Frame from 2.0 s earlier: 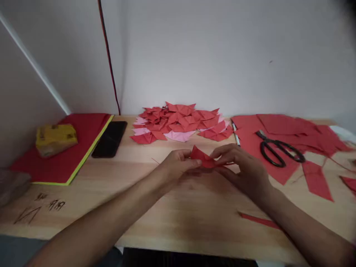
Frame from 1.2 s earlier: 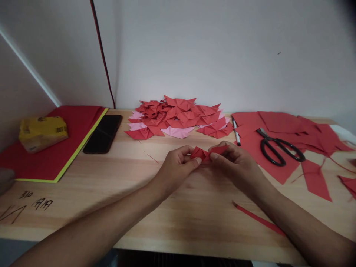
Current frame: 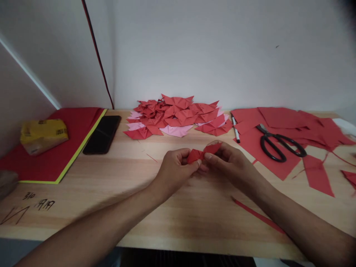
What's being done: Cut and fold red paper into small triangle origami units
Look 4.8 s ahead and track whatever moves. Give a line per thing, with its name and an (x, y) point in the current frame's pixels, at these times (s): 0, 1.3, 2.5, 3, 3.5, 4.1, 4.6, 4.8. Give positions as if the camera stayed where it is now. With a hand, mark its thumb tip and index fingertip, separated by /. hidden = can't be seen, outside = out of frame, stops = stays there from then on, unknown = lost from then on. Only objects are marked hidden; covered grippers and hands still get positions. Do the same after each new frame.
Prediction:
left hand: (203, 161)/(204, 160) (206, 160)/(204, 165) (208, 172)/(203, 163) (207, 161)/(205, 158) (205, 159)/(198, 156) (203, 158)/(192, 151) (207, 158)/(197, 162) (205, 156)/(198, 161)
right hand: (204, 155)/(206, 156) (203, 156)/(204, 162) (206, 156)/(208, 166) (204, 156)/(204, 163) (202, 158)/(202, 166) (199, 160)/(199, 168) (198, 164)/(199, 170) (198, 165)/(197, 171)

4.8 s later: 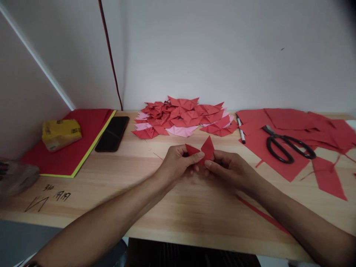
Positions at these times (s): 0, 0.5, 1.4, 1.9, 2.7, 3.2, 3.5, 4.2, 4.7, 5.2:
folded red origami paper: (203, 152) (203, 153) (204, 152) (204, 151) (204, 151) (203, 151) (201, 152) (203, 154) (200, 157) (198, 160)
left hand: (211, 154)/(203, 160) (207, 150)/(202, 159) (210, 158)/(202, 162) (209, 155)/(202, 160) (205, 146)/(203, 155) (209, 157)/(203, 157) (209, 158)/(200, 158) (213, 162)/(203, 162) (216, 169)/(206, 163) (216, 163)/(205, 162)
right hand: (204, 163)/(203, 169) (203, 161)/(205, 173) (203, 162)/(204, 173) (204, 160)/(207, 172) (206, 158)/(208, 168) (204, 161)/(205, 169) (202, 164)/(203, 173) (203, 166)/(208, 177) (202, 174)/(207, 183) (201, 173)/(207, 185)

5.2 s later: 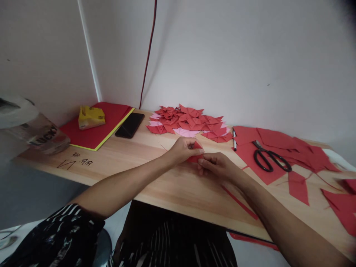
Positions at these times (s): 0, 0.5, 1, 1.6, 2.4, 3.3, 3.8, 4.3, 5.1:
folded red origami paper: (196, 151) (201, 146) (202, 143) (202, 142) (198, 142) (197, 142) (195, 144) (199, 142) (200, 144)
left hand: (209, 153)/(201, 154) (205, 153)/(197, 153) (205, 150)/(199, 150) (201, 145)/(194, 143) (204, 148)/(196, 152) (206, 148)/(200, 149) (206, 148)/(199, 150) (204, 146)/(198, 150) (203, 146)/(200, 142)
right hand: (197, 160)/(200, 172) (201, 154)/(201, 164) (202, 151)/(201, 160) (202, 148)/(201, 158) (199, 151)/(199, 159) (198, 152)/(200, 162) (196, 154)/(199, 165) (201, 150)/(200, 160) (212, 145)/(212, 132)

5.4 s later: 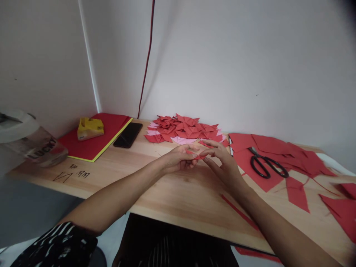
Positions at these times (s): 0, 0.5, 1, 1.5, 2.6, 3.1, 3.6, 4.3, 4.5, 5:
left hand: (200, 156)/(199, 150) (201, 155)/(198, 157) (197, 155)/(193, 155) (197, 153)/(194, 154) (204, 161)/(200, 161) (203, 159)/(200, 161) (202, 162)/(197, 164) (201, 165)/(199, 167) (201, 166)/(198, 168) (202, 165)/(198, 170)
right hand: (205, 158)/(202, 156) (205, 157)/(203, 161) (209, 156)/(207, 147) (204, 158)/(201, 156) (205, 156)/(206, 159) (204, 155)/(206, 156) (201, 159)/(205, 163) (200, 163)/(203, 166) (200, 163)/(205, 169) (202, 161)/(208, 171)

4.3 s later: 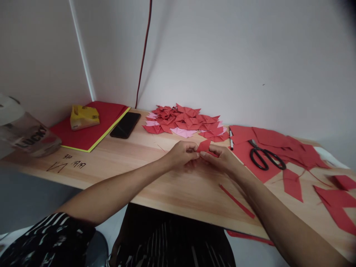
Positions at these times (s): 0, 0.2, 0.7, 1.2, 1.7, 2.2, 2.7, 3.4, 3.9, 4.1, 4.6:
left hand: (201, 156)/(199, 159) (201, 158)/(198, 159) (201, 156)/(197, 161) (205, 156)/(197, 161) (203, 147)/(199, 153) (199, 147)/(204, 141) (203, 151)/(204, 150) (200, 150)/(196, 149) (199, 148)/(197, 147) (199, 148)/(196, 148) (199, 148)/(194, 145)
right hand: (200, 154)/(202, 158) (200, 155)/(205, 160) (202, 152)/(208, 162) (202, 151)/(213, 160) (201, 147)/(207, 153) (207, 146)/(208, 151) (205, 148)/(208, 154) (202, 149)/(208, 155) (202, 149)/(204, 157) stops

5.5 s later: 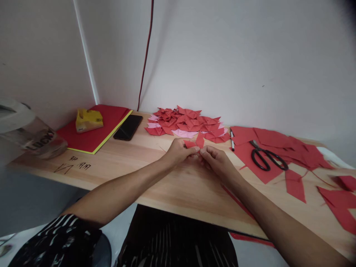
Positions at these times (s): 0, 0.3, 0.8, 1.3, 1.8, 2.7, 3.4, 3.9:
left hand: (201, 149)/(196, 153) (202, 149)/(196, 154) (201, 151)/(194, 155) (197, 149)/(194, 155) (196, 147)/(192, 154) (196, 148)/(186, 152) (203, 153)/(195, 158) (201, 151)/(190, 156)
right hand: (200, 150)/(202, 159) (201, 153)/(207, 162) (198, 153)/(203, 163) (199, 153)/(199, 160) (200, 155)/(203, 162) (199, 152)/(200, 161) (199, 156)/(202, 166) (198, 155)/(200, 165)

